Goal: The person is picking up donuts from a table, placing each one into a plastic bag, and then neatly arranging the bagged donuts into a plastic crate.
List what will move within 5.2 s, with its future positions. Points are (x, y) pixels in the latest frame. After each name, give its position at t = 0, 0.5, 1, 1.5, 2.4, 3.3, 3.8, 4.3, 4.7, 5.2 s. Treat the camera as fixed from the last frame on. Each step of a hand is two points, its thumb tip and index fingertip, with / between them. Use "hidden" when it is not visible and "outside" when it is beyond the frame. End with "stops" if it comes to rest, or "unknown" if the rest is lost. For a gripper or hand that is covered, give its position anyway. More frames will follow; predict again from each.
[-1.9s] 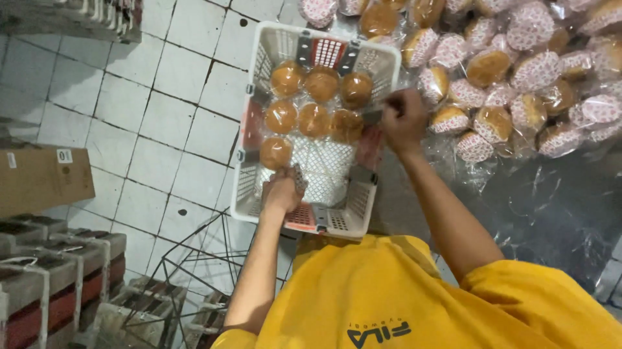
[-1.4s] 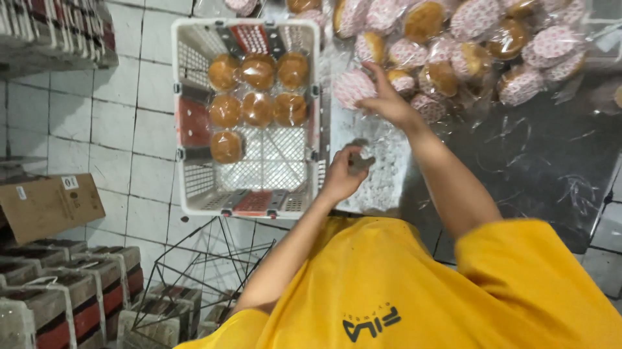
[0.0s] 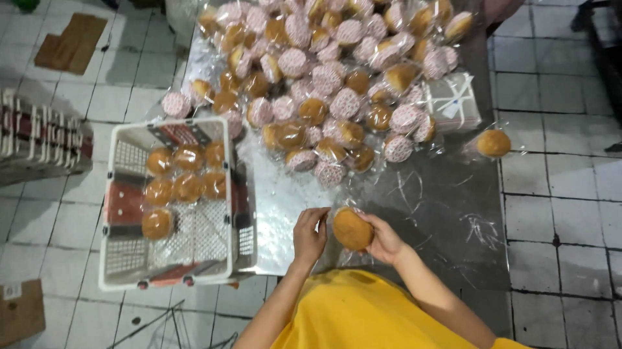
bagged donut in patterned liner: (352, 229) (341, 236) (345, 225) (342, 221) (322, 223) (313, 225) (334, 218) (322, 223) (318, 234) (190, 219)
left hand: (324, 217)/(329, 213) (321, 228)/(331, 210) (328, 244)/(340, 208) (333, 229)/(327, 193) (319, 220)/(307, 186) (302, 215)/(292, 189) (305, 190)/(315, 182) (293, 202)/(296, 202) (308, 233)/(306, 228) (180, 245)/(178, 231)
right hand: (360, 212)/(345, 218) (346, 219)/(335, 230) (350, 217)/(339, 225) (343, 226)/(348, 230) (331, 185)/(335, 182) (362, 201)/(363, 189) (349, 219)/(333, 205) (337, 190)/(346, 192) (328, 224)/(332, 227) (197, 234)/(197, 210)

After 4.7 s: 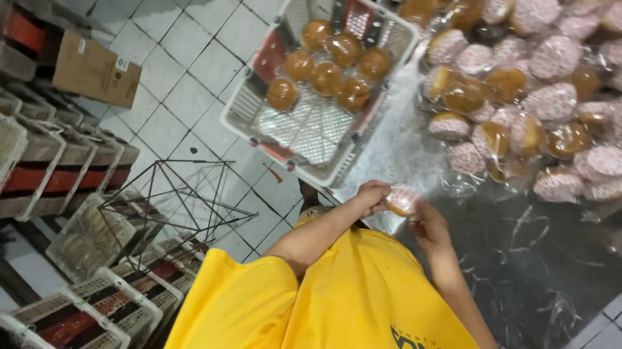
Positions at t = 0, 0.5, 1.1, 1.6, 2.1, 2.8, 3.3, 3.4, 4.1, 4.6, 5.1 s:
bagged donut in patterned liner: (401, 200) (310, 110) stops
bagged donut in patterned liner: (449, 126) (449, 126) (443, 128) (417, 143) (421, 182) (456, 203) (459, 223) (463, 223) (450, 228) (425, 192) (463, 218)
left hand: (390, 192)/(388, 186) (286, 125)/(290, 111) (331, 142)/(341, 122) (399, 195)/(404, 178) (422, 205)/(410, 164) (461, 210)/(472, 176) (472, 224)/(490, 178) (478, 225)/(496, 177) (467, 226)/(483, 180) (438, 186)/(437, 154) (476, 184)/(477, 182)
right hand: (419, 199)/(418, 203) (304, 126)/(318, 104) (426, 136)/(470, 124) (422, 158)/(427, 135) (423, 199)/(433, 177) (523, 185)/(529, 183) (487, 178)/(498, 183) (521, 178)/(528, 177) (499, 181)/(504, 182) (451, 227)/(461, 206) (474, 233)/(475, 203)

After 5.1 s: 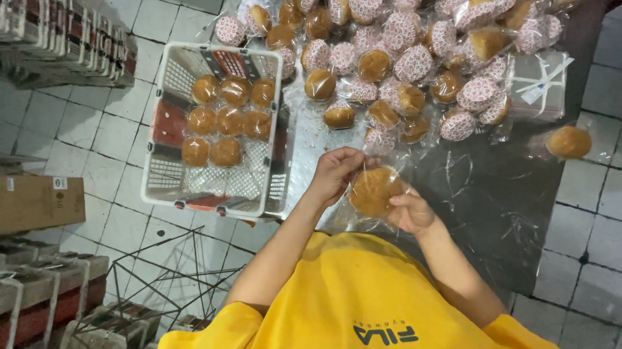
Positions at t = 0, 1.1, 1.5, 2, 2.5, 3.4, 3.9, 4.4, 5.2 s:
bagged donut in patterned liner: (376, 191) (362, 201) (365, 178) (247, 160) stops
bagged donut in patterned liner: (339, 116) (339, 116) (339, 116) (339, 116) (339, 116) (340, 176) (259, 163) (191, 184) (190, 177)
bagged donut in patterned liner: hidden hidden (298, 201) (298, 201) (298, 201) (298, 201) (298, 201) (304, 195) (314, 186)
left hand: (365, 159)/(367, 156) (350, 205)/(350, 202) (348, 191)/(345, 180) (234, 165)/(242, 147) (234, 178)/(245, 153) (347, 172)/(340, 164) (239, 190)/(240, 189) (254, 204)/(251, 203) (286, 183)/(286, 165)
right hand: (389, 199)/(380, 174) (376, 203)/(380, 204) (383, 190)/(383, 171) (241, 175)/(241, 145) (252, 153)/(254, 145) (361, 188)/(370, 154) (253, 170)/(254, 147) (191, 196)/(182, 171) (311, 197)/(332, 172)

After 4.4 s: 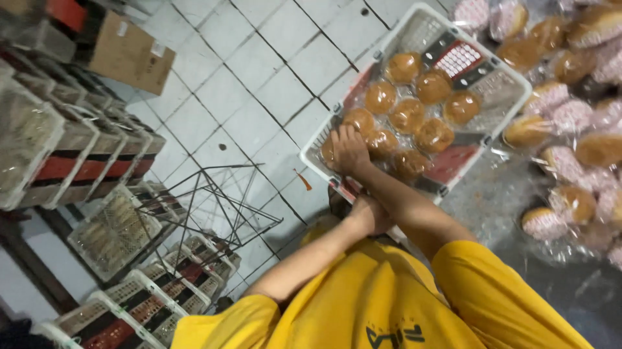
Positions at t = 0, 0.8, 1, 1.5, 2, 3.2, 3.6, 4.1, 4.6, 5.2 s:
bagged donut in patterned liner: (451, 235) (474, 237) (506, 242) (415, 187) (370, 166) (374, 172) stops
bagged donut in patterned liner: (544, 223) (544, 223) (544, 223) (544, 223) (544, 223) (497, 242) (493, 247) (466, 247) (487, 220) (489, 235)
left hand: (395, 214)/(383, 205) (472, 231)/(471, 207) (493, 254)/(497, 215) (386, 191)/(385, 149) (363, 176)/(369, 159) (522, 285)/(542, 217) (515, 281)/(544, 209) (514, 263)/(536, 196) (508, 265)/(512, 203) (508, 278)/(529, 216)
right hand: (327, 164)/(335, 136) (452, 237)/(485, 225) (499, 256)/(533, 229) (415, 193)/(408, 159) (362, 182)/(371, 167) (560, 260)/(577, 245) (548, 278)/(555, 256) (553, 251)/(565, 228) (603, 265)/(572, 237) (559, 292)/(541, 238)

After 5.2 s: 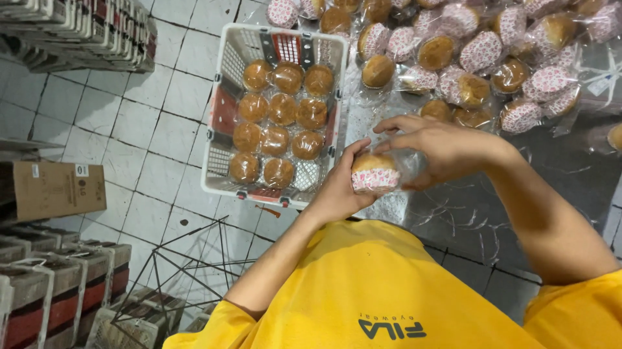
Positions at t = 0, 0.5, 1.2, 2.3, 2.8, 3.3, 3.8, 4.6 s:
bagged donut in patterned liner: (374, 173) (371, 173) (367, 173) (378, 185) (392, 189) (388, 171) (441, 138) (438, 183)
left hand: (380, 199)/(368, 142) (371, 199)/(364, 147) (364, 202)/(365, 145) (376, 191)/(381, 146) (394, 193)/(391, 132) (389, 183)/(381, 135) (445, 156)/(429, 123) (424, 134)/(428, 138)
right hand: (407, 187)/(377, 154) (397, 184)/(370, 154) (380, 191)/(369, 157) (436, 111)/(431, 109) (406, 122)/(406, 128) (463, 217)/(463, 206) (446, 172)/(450, 165) (465, 154)/(470, 160)

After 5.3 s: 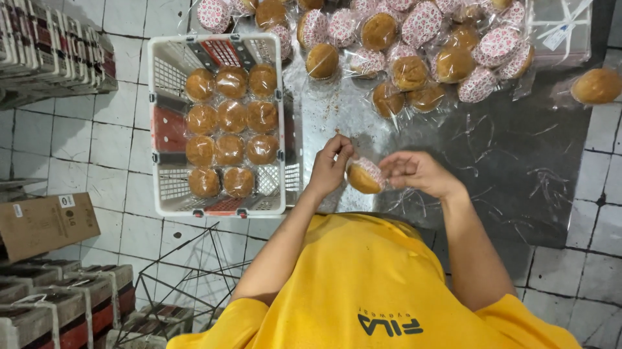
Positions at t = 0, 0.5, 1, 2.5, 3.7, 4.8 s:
bagged donut in patterned liner: (365, 175) (356, 185) (362, 181) (247, 175) (264, 178) (264, 178)
bagged donut in patterned liner: (322, 61) (322, 61) (322, 61) (322, 61) (343, 156) (350, 196)
left hand: (349, 145)/(351, 151) (329, 134)/(338, 142) (332, 151)/(332, 156) (235, 179)/(244, 170) (346, 160)/(335, 138) (354, 210)/(347, 147)
right hand: (388, 186)/(383, 168) (415, 160)/(403, 133) (391, 154)/(396, 153) (246, 178)/(261, 159) (360, 142)/(352, 113) (376, 138)/(373, 135)

